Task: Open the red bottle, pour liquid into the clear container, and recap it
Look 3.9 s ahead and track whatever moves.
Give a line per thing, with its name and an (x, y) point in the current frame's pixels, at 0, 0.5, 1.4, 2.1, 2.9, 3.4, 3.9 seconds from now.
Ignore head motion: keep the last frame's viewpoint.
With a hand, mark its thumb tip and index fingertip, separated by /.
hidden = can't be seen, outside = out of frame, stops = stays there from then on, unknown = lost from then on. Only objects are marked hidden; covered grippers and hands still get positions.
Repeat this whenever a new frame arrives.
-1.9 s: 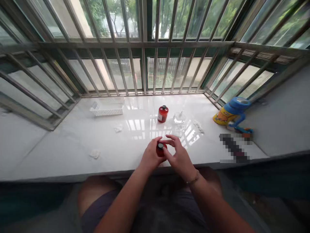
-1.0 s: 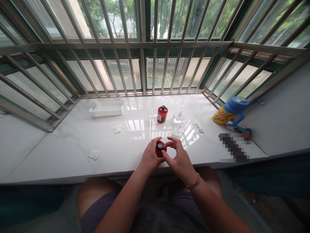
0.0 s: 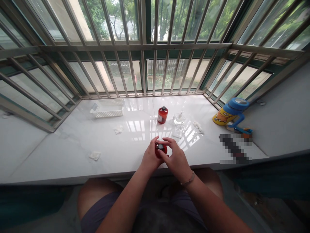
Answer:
left hand: (166, 156)/(158, 137) (165, 153)/(156, 139) (164, 152)/(156, 140) (168, 156)/(157, 140) (162, 155)/(158, 148) stops
right hand: (161, 151)/(163, 140) (159, 148)/(166, 146) (160, 149)/(162, 149) (170, 150)/(174, 143) (164, 149)/(164, 147) (162, 151)/(162, 149) (164, 151)/(160, 147)

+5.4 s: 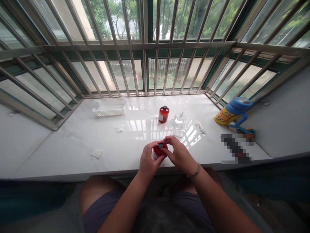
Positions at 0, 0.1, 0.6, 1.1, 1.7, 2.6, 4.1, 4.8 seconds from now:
red bottle with black cap: (160, 150) (160, 149) (160, 150) (159, 150) (159, 149) (162, 124) stops
left hand: (164, 154)/(158, 145) (163, 154)/(158, 145) (164, 154)/(158, 146) (164, 154)/(158, 144) (165, 157)/(163, 145) (166, 127)/(164, 117) (183, 148)/(185, 132) (187, 151)/(185, 131)
right hand: (164, 148)/(163, 141) (164, 149)/(162, 140) (163, 148)/(164, 139) (164, 149)/(167, 141) (178, 149)/(179, 144) (202, 128)/(204, 127) (188, 132)/(191, 123) (188, 132)/(193, 125)

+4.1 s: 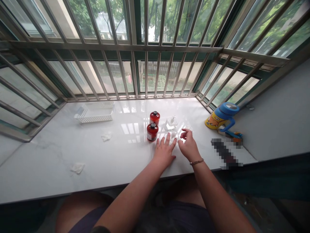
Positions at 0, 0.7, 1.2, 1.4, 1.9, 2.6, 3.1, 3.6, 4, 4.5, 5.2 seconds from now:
red bottle with black cap: (155, 118) (155, 118) (155, 118) (155, 118) (155, 118) (155, 118) (153, 119) (131, 126) (115, 189) (119, 199) (108, 185)
clear square glass container: (171, 124) (171, 124) (171, 124) (171, 124) (171, 124) (171, 124) (171, 124) (171, 124) (171, 124) (170, 124) (164, 144)
left hand: (174, 157)/(176, 139) (178, 160)/(176, 139) (179, 161)/(175, 138) (178, 162)/(176, 138) (181, 161)/(176, 138) (133, 212)/(128, 224) (93, 222)/(88, 214) (99, 212)/(103, 206) (124, 191)/(112, 177) (122, 209)/(111, 191) (113, 189)/(100, 177)
right hand: (179, 140)/(182, 130) (179, 140)/(184, 132) (174, 137)/(181, 127) (173, 135)/(179, 127) (172, 135)/(178, 130) (168, 119)/(170, 115) (152, 115)/(152, 113) (131, 124)/(127, 122) (110, 200)/(107, 194) (171, 118)/(170, 116) (165, 137)/(163, 137)

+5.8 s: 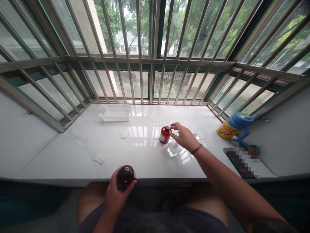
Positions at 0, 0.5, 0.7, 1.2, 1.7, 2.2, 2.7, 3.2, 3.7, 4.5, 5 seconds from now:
red bottle with black cap: (165, 135) (165, 135) (165, 135) (165, 134) (165, 134) (165, 134) (168, 124) (170, 122) stops
red bottle with black cap: (125, 177) (126, 177) (126, 177) (126, 177) (126, 177) (126, 177) (126, 176) (128, 172) (135, 162) (138, 155) (138, 155)
clear square glass container: (174, 149) (174, 149) (174, 149) (174, 149) (174, 149) (174, 149) (174, 149) (174, 149) (174, 149) (175, 156) (174, 164)
small flat clear packet: (191, 139) (191, 139) (191, 139) (191, 139) (191, 139) (191, 139) (191, 139) (191, 139) (187, 133) (185, 129) (185, 129)
left hand: (133, 179)/(121, 168) (133, 179)/(121, 168) (133, 180)/(121, 168) (133, 179)/(121, 168) (133, 179)/(121, 168) (133, 179)/(122, 168) (133, 178)/(122, 168) (135, 174)/(124, 164) (141, 163)/(129, 155) (147, 162)/(126, 151) (173, 173)/(172, 155)
right hand: (171, 133)/(171, 127) (169, 133)/(170, 125) (168, 133)/(169, 125) (166, 129)/(165, 122) (167, 130)/(166, 121) (168, 129)/(165, 121) (171, 118)/(168, 113) (187, 126)/(190, 122) (191, 127)/(190, 125) (177, 153)/(178, 143) (173, 162)/(177, 151)

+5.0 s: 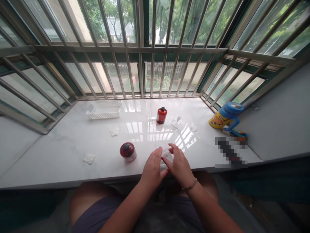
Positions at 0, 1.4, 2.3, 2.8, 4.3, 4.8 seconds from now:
left hand: (165, 167)/(163, 149) (168, 163)/(164, 146) (167, 163)/(165, 150) (166, 163)/(165, 149) (87, 207)/(78, 199) (72, 193)/(76, 189)
right hand: (164, 157)/(168, 145) (165, 156)/(169, 150) (163, 154)/(169, 149) (163, 155)/(169, 150) (161, 156)/(168, 152) (159, 155)/(166, 153)

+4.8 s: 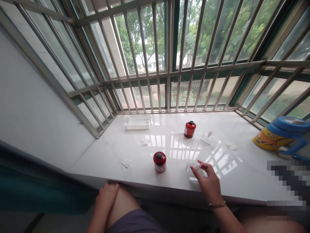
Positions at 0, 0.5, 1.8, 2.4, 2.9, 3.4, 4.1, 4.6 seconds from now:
left hand: (114, 189)/(115, 186) (115, 187)/(115, 188) (121, 191)/(113, 195) (191, 187)/(190, 166) (176, 229)/(174, 223) unknown

